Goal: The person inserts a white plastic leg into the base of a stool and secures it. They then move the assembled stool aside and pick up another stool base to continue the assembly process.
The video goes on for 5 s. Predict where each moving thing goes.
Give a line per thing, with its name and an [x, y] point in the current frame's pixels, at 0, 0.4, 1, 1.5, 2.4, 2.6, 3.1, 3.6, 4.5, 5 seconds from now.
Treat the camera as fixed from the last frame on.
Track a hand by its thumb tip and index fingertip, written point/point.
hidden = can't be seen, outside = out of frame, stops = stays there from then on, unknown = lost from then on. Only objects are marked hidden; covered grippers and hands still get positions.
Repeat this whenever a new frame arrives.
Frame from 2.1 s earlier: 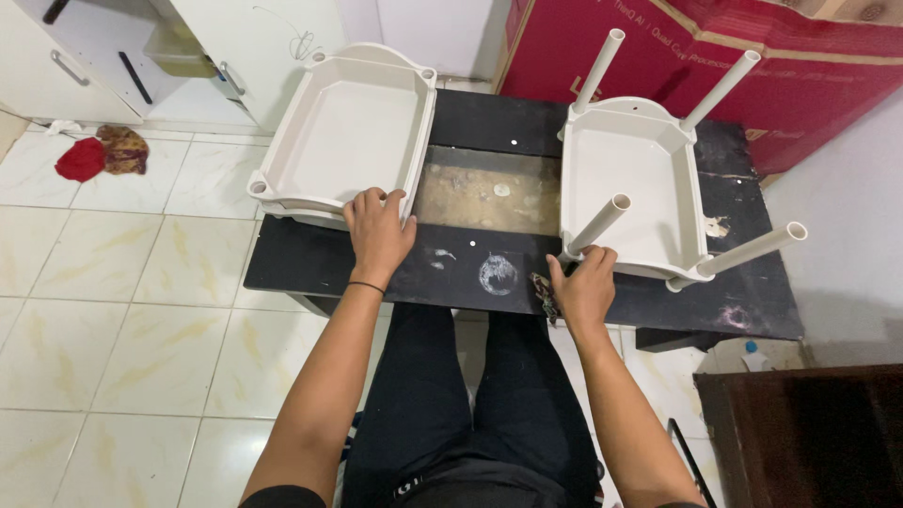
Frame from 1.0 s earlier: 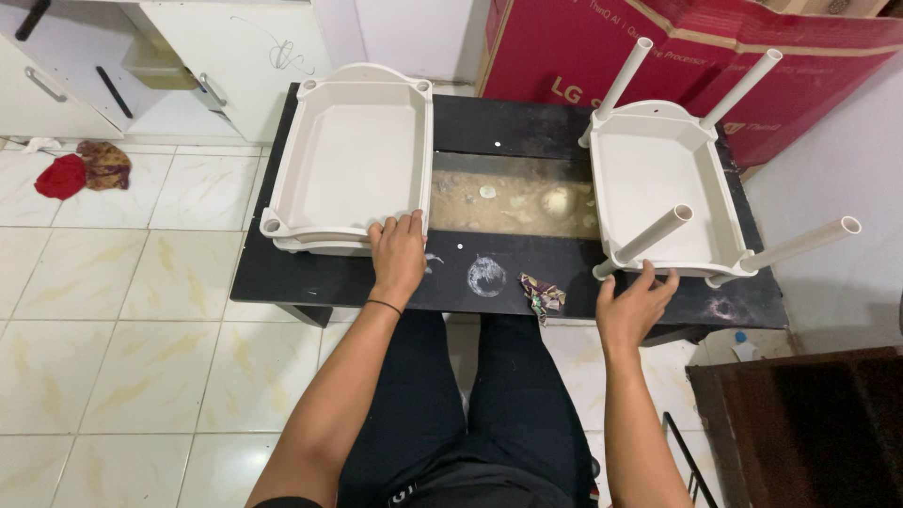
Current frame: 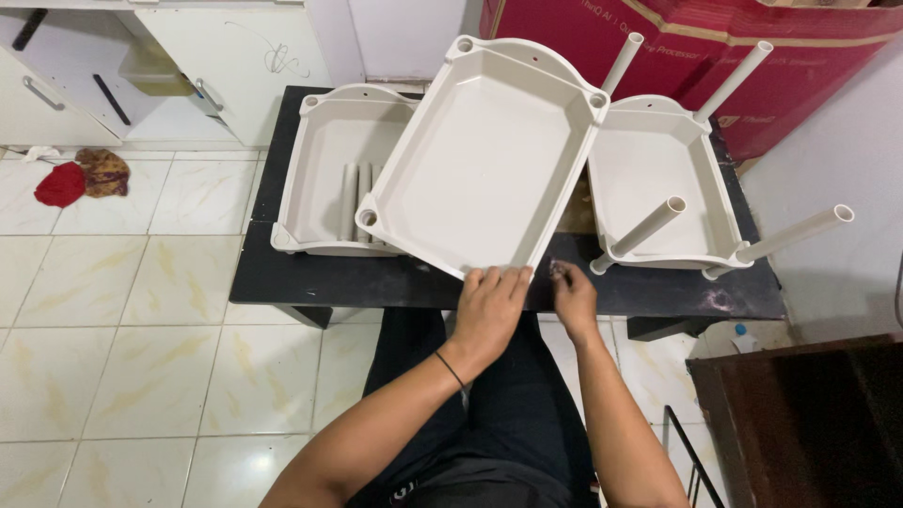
white plastic tray without legs: [484, 159] [495, 215] [535, 221] [511, 220] [493, 242] [475, 272] [492, 320] [506, 316] stops
small patterned cloth: [559, 271] [580, 248] [594, 236] [574, 244] [511, 282] [512, 285] [517, 254] [530, 244] [482, 247] [464, 244]
left hand: [515, 294]/[526, 265] [541, 337]/[549, 307] [542, 313]/[529, 272] [438, 245]/[446, 223] [380, 264]/[398, 254] [342, 255]/[370, 249] [384, 225]/[408, 239] [411, 251]/[405, 231] [403, 263]/[396, 251] [404, 258]/[396, 244]
right hand: [558, 272]/[555, 262] [560, 243]/[563, 234] [610, 220]/[592, 204] [582, 235]/[572, 221] [504, 286]/[505, 269] [505, 288]/[506, 270] [520, 263]/[520, 246] [529, 253]/[531, 237] [492, 279]/[486, 244] [472, 268]/[464, 243]

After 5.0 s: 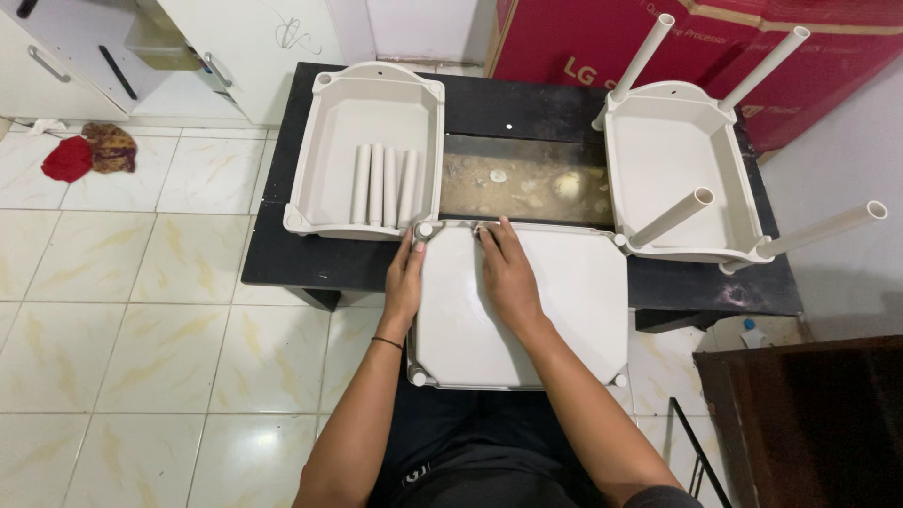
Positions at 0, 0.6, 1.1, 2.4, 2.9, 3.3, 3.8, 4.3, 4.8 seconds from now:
small patterned cloth: [481, 231] [469, 228] [460, 233] [424, 247] [415, 246] [448, 230] [448, 236] [446, 250] [451, 248]
right hand: [490, 256]/[483, 230] [464, 260]/[470, 227] [453, 272]/[461, 235] [423, 291]/[430, 248] [416, 293]/[422, 252] [438, 272]/[449, 234] [440, 276]/[448, 238] [450, 276]/[441, 247] [449, 274]/[450, 251]

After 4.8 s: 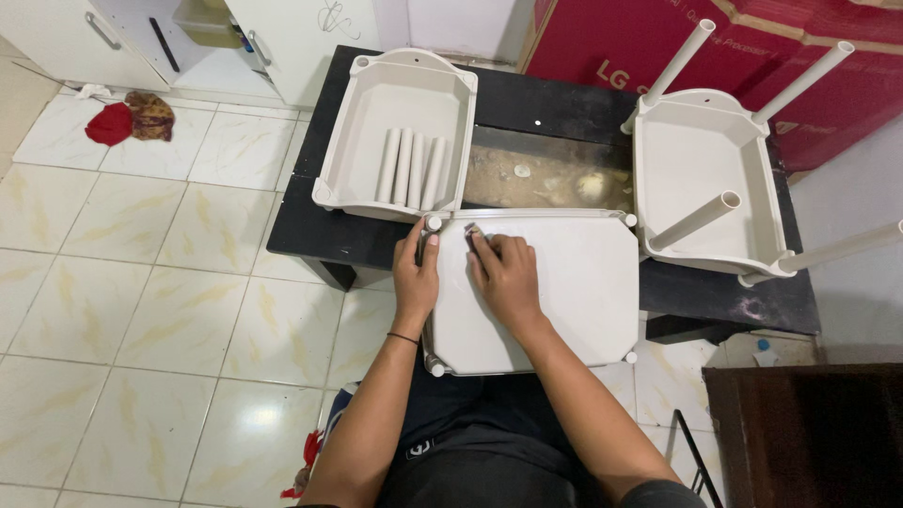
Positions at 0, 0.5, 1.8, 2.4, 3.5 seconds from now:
small patterned cloth: [474, 234] [472, 226] [480, 261] [479, 254] [460, 255]
right hand: [470, 261]/[474, 237] [470, 263]/[476, 228] [495, 267]/[491, 247] [489, 275]/[490, 264] [461, 277]/[467, 260]

